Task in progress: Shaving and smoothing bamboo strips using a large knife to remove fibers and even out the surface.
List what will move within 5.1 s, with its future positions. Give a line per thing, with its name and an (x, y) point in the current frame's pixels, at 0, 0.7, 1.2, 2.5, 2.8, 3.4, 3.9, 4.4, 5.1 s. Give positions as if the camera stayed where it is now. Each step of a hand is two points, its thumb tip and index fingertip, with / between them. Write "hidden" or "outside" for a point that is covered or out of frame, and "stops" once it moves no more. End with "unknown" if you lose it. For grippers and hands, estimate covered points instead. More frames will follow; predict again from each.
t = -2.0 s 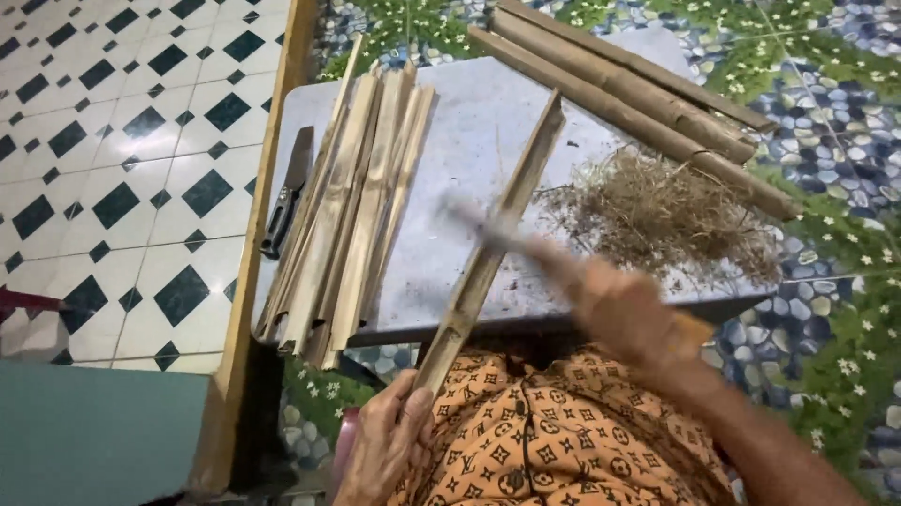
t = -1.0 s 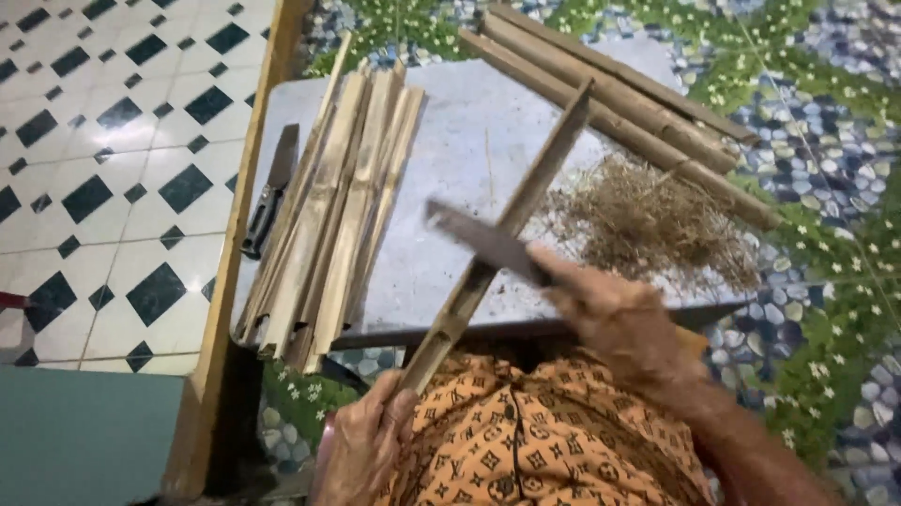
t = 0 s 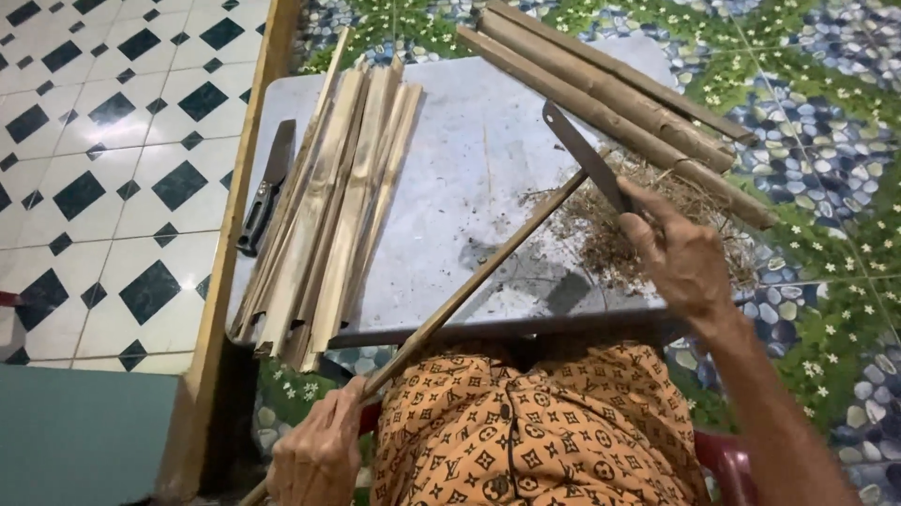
large cleaver with wooden handle: (602, 174) (642, 174) (579, 235) (531, 268) (549, 253) (499, 304) (566, 269) (541, 294) (530, 287)
split bamboo strip: (439, 318) (439, 317) (448, 319) (457, 298) (461, 293) (451, 303) (439, 290) (429, 291) (434, 296)
left hand: (352, 400)/(356, 373) (378, 399)/(379, 381) (387, 392)/(386, 379) (404, 369)/(419, 363) (403, 368)/(417, 377) (403, 364)/(417, 379) (384, 360)/(392, 354) (381, 358)/(386, 353) (394, 364)/(409, 358)
right hand: (632, 222)/(630, 182) (663, 226)/(654, 189) (596, 259)/(578, 257) (562, 299)/(545, 306) (573, 284)/(554, 287) (537, 325)/(517, 338) (602, 306)/(603, 304) (591, 327)/(586, 320) (568, 321)/(545, 289)

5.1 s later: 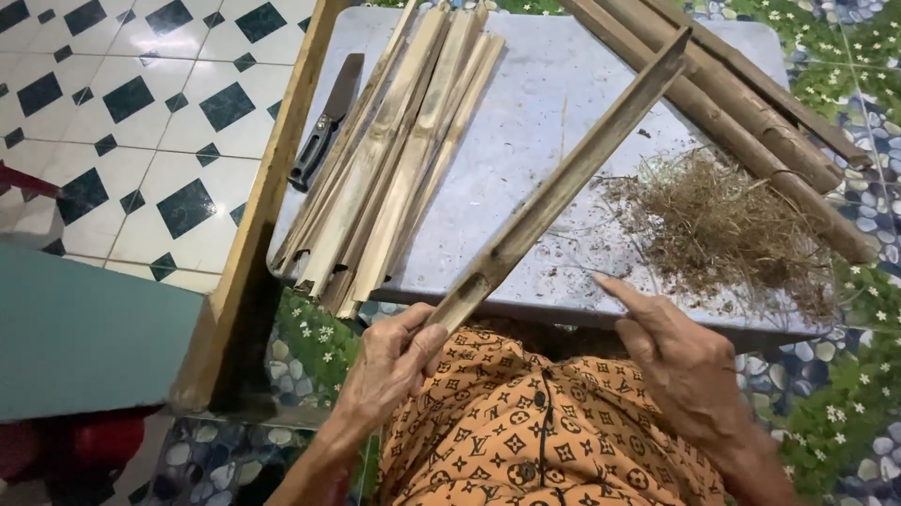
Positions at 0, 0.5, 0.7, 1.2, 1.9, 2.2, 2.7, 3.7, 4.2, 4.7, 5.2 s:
large cleaver with wooden handle: (597, 277) (521, 302) (523, 302) (551, 270) (593, 248) (632, 210) (586, 147) (557, 249) (558, 286) (536, 314) (593, 264)
split bamboo strip: (493, 267) (510, 267) (514, 260) (508, 282) (531, 273) (534, 273) (480, 274) (487, 319) (481, 346) (489, 345) (509, 327)
left hand: (441, 329)/(455, 326) (451, 341)/(459, 340) (453, 339)/(459, 330) (462, 344)/(468, 335) (475, 353)/(480, 347) (476, 365)/(483, 351) (449, 352)/(454, 349) (477, 352)/(473, 356) (466, 380)/(483, 369) (477, 377)/(484, 373) (486, 384)/(500, 368)
right hand: (633, 321)/(613, 282) (569, 354)/(555, 298) (566, 338)/(557, 290) (585, 327)/(583, 277) (635, 295)/(638, 244) (665, 268)/(678, 219) (616, 186)/(619, 146) (588, 283)/(578, 245) (592, 328)/(577, 285) (571, 351)/(560, 308) (635, 320)/(626, 263)

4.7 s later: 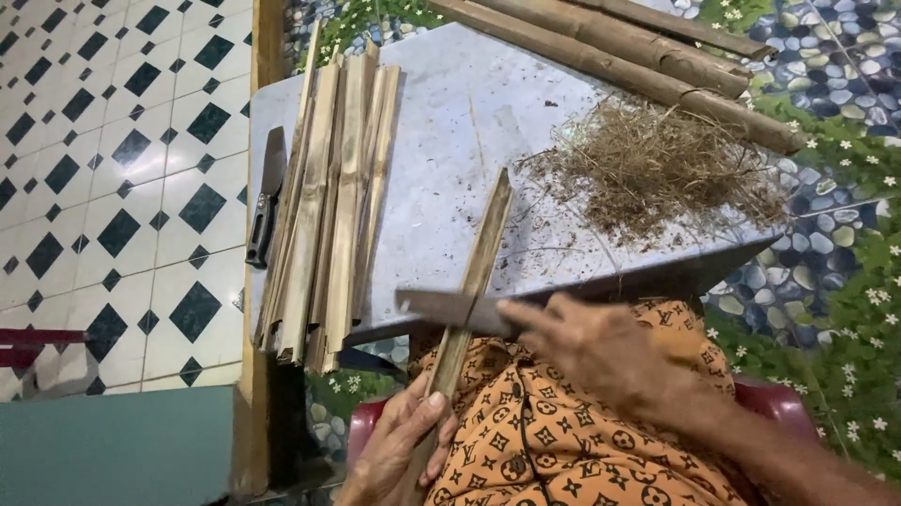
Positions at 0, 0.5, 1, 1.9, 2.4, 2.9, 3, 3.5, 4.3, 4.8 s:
large cleaver with wooden handle: (481, 316) (497, 258) (535, 197) (548, 179) (593, 131) (555, 200) (553, 224) (509, 339) (566, 282) (520, 301)
split bamboo strip: (450, 358) (454, 338) (460, 344) (451, 355) (419, 319) (437, 298) (440, 301) (408, 290) (396, 317) (422, 332)
left hand: (443, 393)/(456, 385) (444, 398)/(459, 377) (356, 407)/(451, 370) (438, 409)/(461, 398) (404, 384)/(424, 350) (414, 346)/(433, 334) (416, 342)/(436, 345) (401, 334)/(400, 325) (389, 344)/(385, 331) (411, 365)/(421, 349)
right hand: (524, 339)/(502, 302) (551, 297)/(527, 247) (577, 234)/(567, 193) (587, 209)/(578, 180) (632, 175)/(617, 157) (582, 255)/(588, 224) (569, 275)/(570, 243) (541, 368)/(508, 348) (585, 312)/(559, 289) (547, 334)/(529, 319)

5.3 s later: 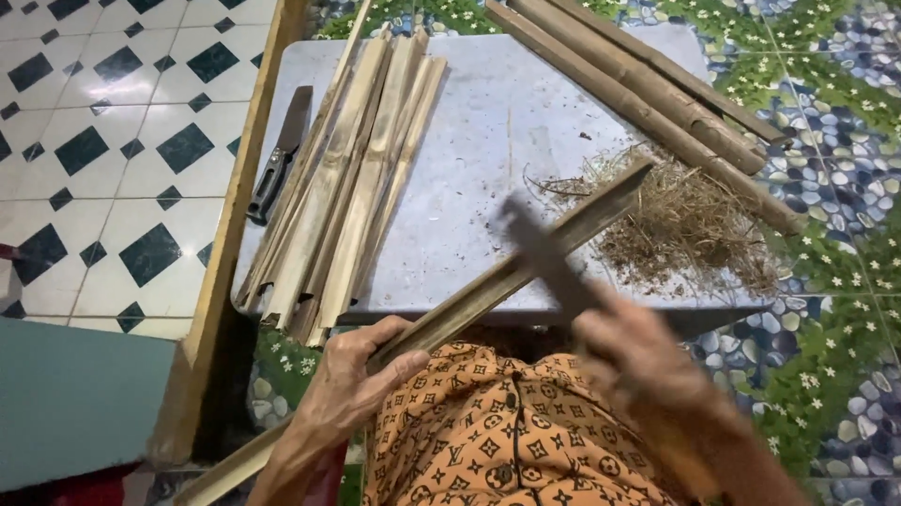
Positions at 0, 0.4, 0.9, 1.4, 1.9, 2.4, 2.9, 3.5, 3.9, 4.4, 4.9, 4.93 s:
large cleaver with wooden handle: (559, 275) (559, 293) (623, 294) (665, 280) (786, 269) (792, 253) (801, 252) outside (809, 280) (646, 240) (617, 261) (614, 258)
split bamboo strip: (432, 327) (438, 329) (309, 328) (353, 308) (387, 317) (388, 317) (398, 312) (567, 169) (627, 86) (597, 152) (578, 168) (578, 165)
left hand: (422, 357)/(428, 337) (429, 354)/(434, 333) (436, 339)/(412, 332) (449, 306)/(429, 317) (387, 306)/(384, 303) (398, 301)/(393, 310) (405, 296)/(398, 291) (666, 304)/(611, 204) (617, 193)/(597, 129) (530, 253)/(533, 227) (492, 295)/(504, 278) (489, 294)/(500, 282)
right hand: (578, 321)/(561, 280) (576, 327)/(551, 316) (617, 332)/(621, 310) (648, 313)/(646, 303) (719, 303)/(704, 293) (721, 294)/(723, 291) (726, 292)/(703, 283) (811, 278)/(793, 268) (731, 292)/(711, 274) (643, 264)/(627, 264) (642, 275)/(631, 271) (640, 274)/(630, 271)

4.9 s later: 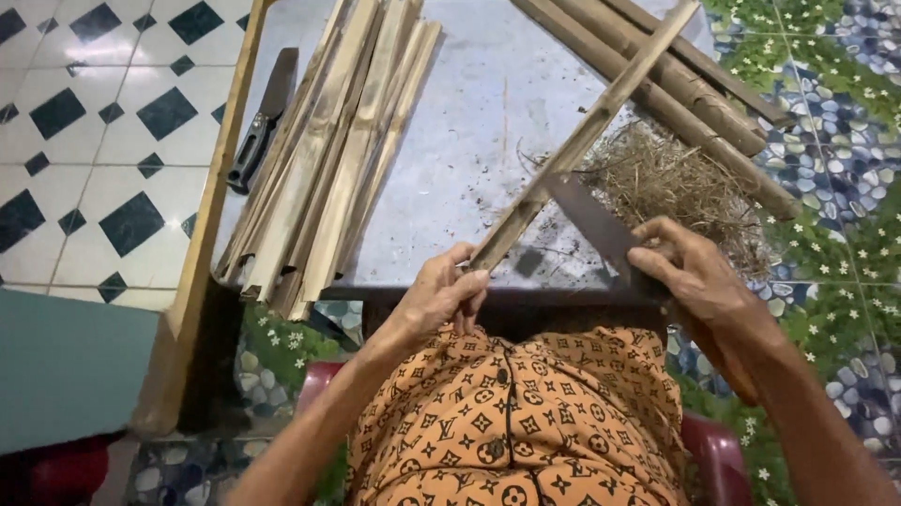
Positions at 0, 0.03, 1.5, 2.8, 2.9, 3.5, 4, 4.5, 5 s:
large cleaver with wooden handle: (615, 240) (613, 237) (556, 284) (550, 297) (558, 280) (555, 290) (545, 300) (546, 296) (584, 257)
split bamboo strip: (580, 141) (580, 138) (558, 144) stops
left hand: (485, 272)/(498, 256) (482, 271)/(494, 260) (469, 276)/(482, 257) (470, 286)/(481, 240) (466, 287)/(481, 250) (471, 284)/(479, 241) stops
right hand: (641, 256)/(629, 252) (639, 255)/(628, 252) (584, 304)/(571, 270) (581, 313)/(569, 278) (591, 302)/(579, 265) (588, 306)/(571, 273) (591, 322)/(571, 285) (589, 313)/(572, 281) (613, 276)/(602, 237)

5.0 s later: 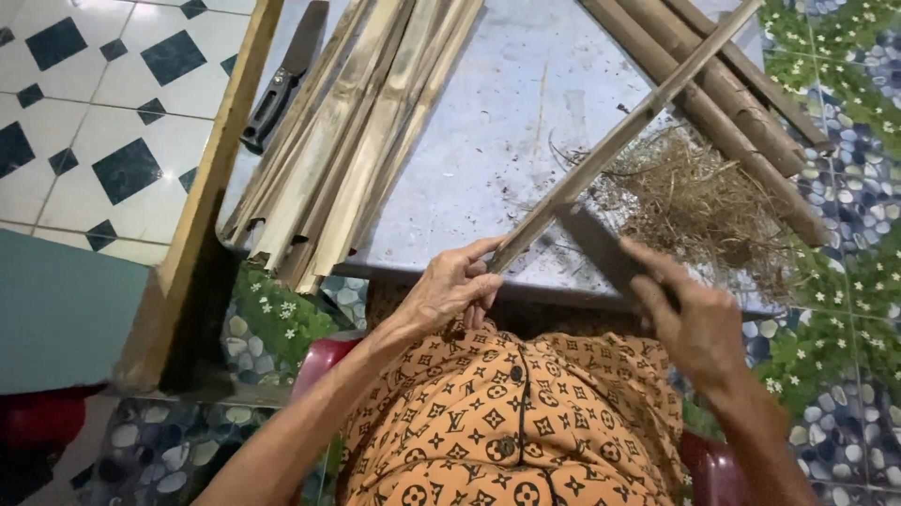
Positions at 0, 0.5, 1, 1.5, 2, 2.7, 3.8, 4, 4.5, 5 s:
large cleaver with wooden handle: (615, 261) (583, 283) (559, 311) (620, 281) (679, 217) (720, 171) (869, 370) (741, 299) (603, 302) (597, 324)
split bamboo strip: (617, 138) (616, 135) (620, 132) (643, 130) (662, 173) (697, 93) (480, 245) (502, 256) (532, 274) (522, 280)
left hand: (501, 277)/(511, 232) (495, 279)/(510, 238) (498, 277)/(508, 231) (512, 266)/(521, 268) (568, 305)/(567, 315) (609, 314)/(611, 297) (399, 298)/(399, 279) (439, 307)/(432, 303) (484, 330)/(473, 311) (497, 328)/(489, 302)
right hand: (643, 285)/(638, 243) (609, 309)/(603, 277) (590, 336)/(577, 300) (636, 312)/(639, 265) (690, 238)/(689, 221) (669, 228)/(699, 166) (892, 289)/(812, 303) (782, 312)/(710, 319) (615, 353)/(604, 316) (606, 341)/(579, 317)

